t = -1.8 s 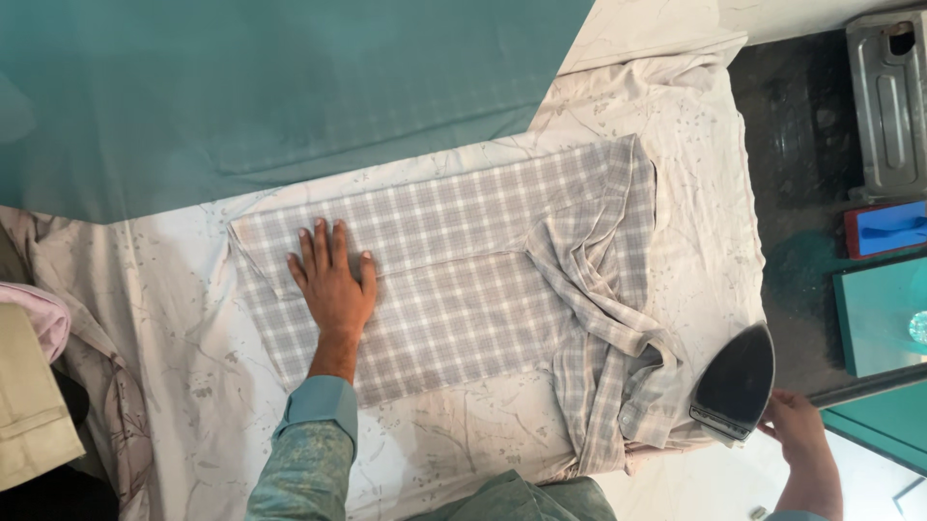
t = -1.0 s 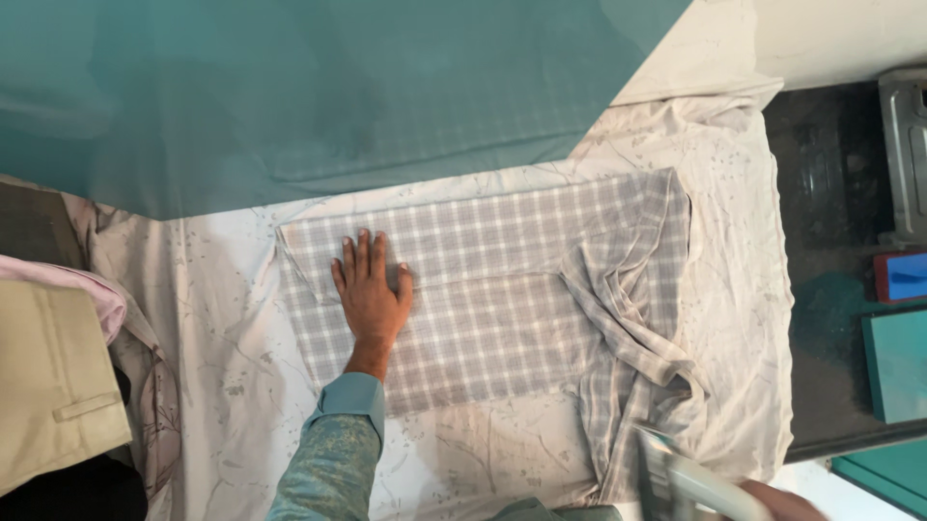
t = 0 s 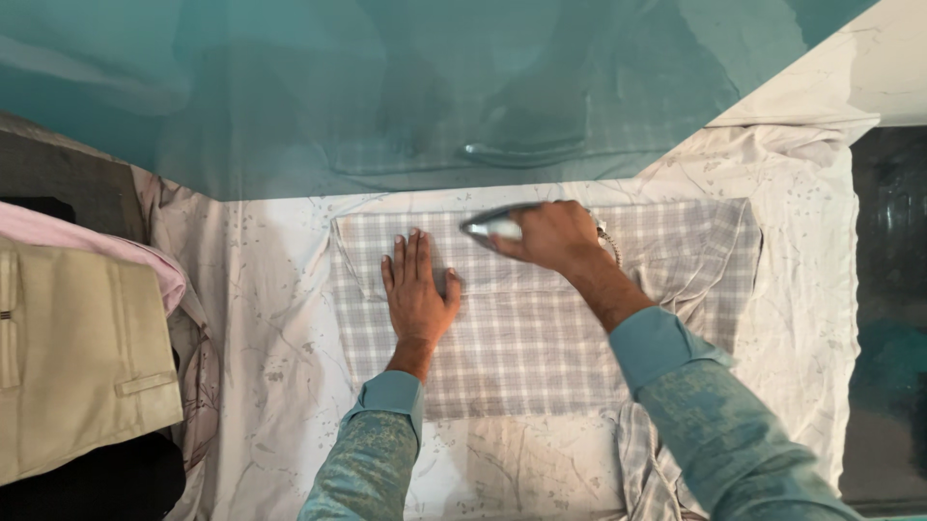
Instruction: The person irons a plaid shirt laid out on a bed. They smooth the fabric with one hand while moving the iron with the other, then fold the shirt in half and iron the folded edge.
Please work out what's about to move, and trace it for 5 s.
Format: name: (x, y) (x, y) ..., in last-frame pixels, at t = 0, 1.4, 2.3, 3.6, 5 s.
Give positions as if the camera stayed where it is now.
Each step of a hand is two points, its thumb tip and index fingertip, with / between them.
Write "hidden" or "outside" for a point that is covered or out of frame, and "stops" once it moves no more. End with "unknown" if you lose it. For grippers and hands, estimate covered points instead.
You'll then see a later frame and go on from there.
corded steel iron with white handle: (530, 232) (505, 233) (402, 225) (436, 224) (555, 223)
left hand: (448, 272)/(422, 236) (479, 267)/(449, 226) (443, 239)/(431, 217) (485, 230)/(471, 209) (443, 253)/(426, 216)
right hand: (491, 237)/(521, 232) (536, 322)/(563, 283) (536, 322)/(562, 281) (534, 321)/(559, 281) (530, 334)/(518, 324)

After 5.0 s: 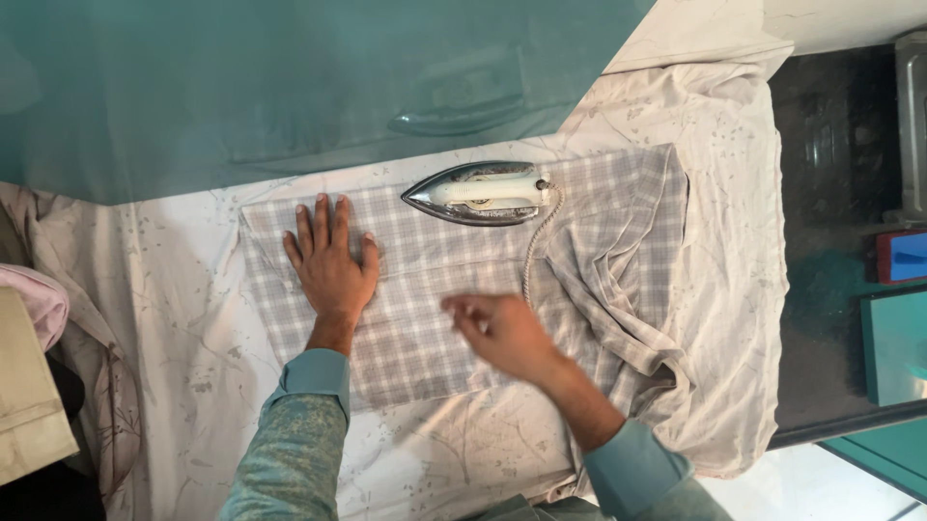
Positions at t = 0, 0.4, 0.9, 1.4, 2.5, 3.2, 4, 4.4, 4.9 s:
corded steel iron with white handle: (478, 192) (477, 197) (594, 171) (482, 187) (494, 191) (428, 198) (432, 192) (432, 192) (411, 193)
left hand: (366, 238)/(342, 200) (366, 238)/(341, 201) (367, 240)/(342, 203) (365, 241)/(339, 203) (366, 244)/(330, 205) (364, 243)/(329, 205) (366, 243)/(329, 201) (445, 225)/(415, 183) (485, 203)/(478, 182)
right hand: (464, 313)/(454, 303) (444, 205)/(456, 187) (575, 167)/(577, 154) (456, 198)/(460, 182) (466, 192)/(476, 176) (392, 214)/(398, 189) (494, 293)/(516, 249) stops

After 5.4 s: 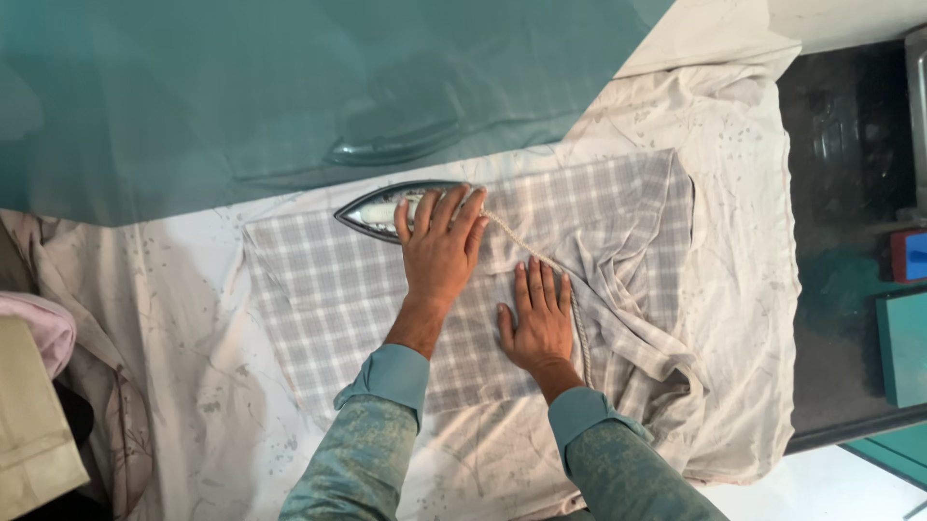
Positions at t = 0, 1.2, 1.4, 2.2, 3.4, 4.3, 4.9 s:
left hand: (488, 220)/(482, 191) (372, 266)/(341, 236) (375, 270)/(343, 239) (371, 265)/(338, 234) stops
right hand: (504, 305)/(523, 265) (738, 249)/(746, 232) (722, 175)/(724, 150) (726, 313)/(756, 287) (509, 456)/(501, 462) (585, 508)/(605, 498) (758, 463)/(763, 461)

